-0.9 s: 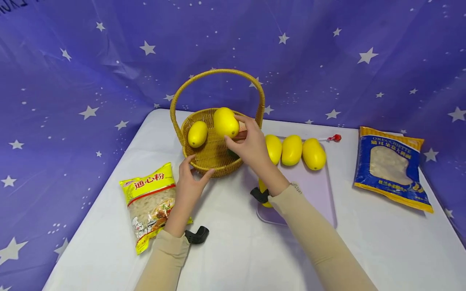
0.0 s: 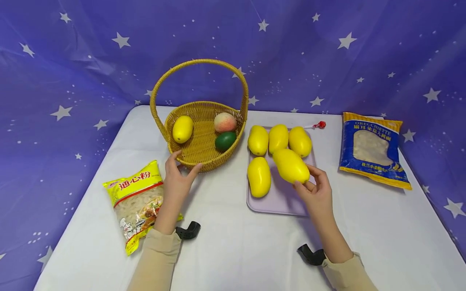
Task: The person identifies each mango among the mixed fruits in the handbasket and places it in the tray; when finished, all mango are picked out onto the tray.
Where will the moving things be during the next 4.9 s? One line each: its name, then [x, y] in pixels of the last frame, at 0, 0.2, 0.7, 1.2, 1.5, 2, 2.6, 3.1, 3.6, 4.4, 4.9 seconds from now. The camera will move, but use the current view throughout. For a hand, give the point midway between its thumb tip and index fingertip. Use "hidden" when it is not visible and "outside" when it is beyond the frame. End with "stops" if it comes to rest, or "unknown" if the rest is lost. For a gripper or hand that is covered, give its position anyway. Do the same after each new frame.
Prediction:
yellow mango: [291, 167] [292, 171] [284, 171] stops
right hand: [299, 174] [301, 178] [291, 178] [289, 181] [288, 184] [290, 183] [268, 157] [195, 136] [181, 132] [175, 132] [180, 129]

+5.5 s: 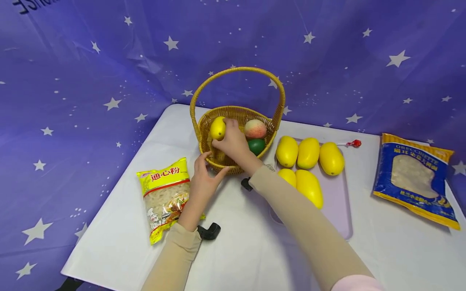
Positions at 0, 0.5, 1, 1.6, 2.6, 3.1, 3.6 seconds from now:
yellow mango: [218, 129] [241, 125] [287, 141] [348, 178] [340, 188] [337, 191] [337, 192]
right hand: [217, 129] [241, 128] [288, 147] [350, 186] [345, 197] [341, 201] [345, 200]

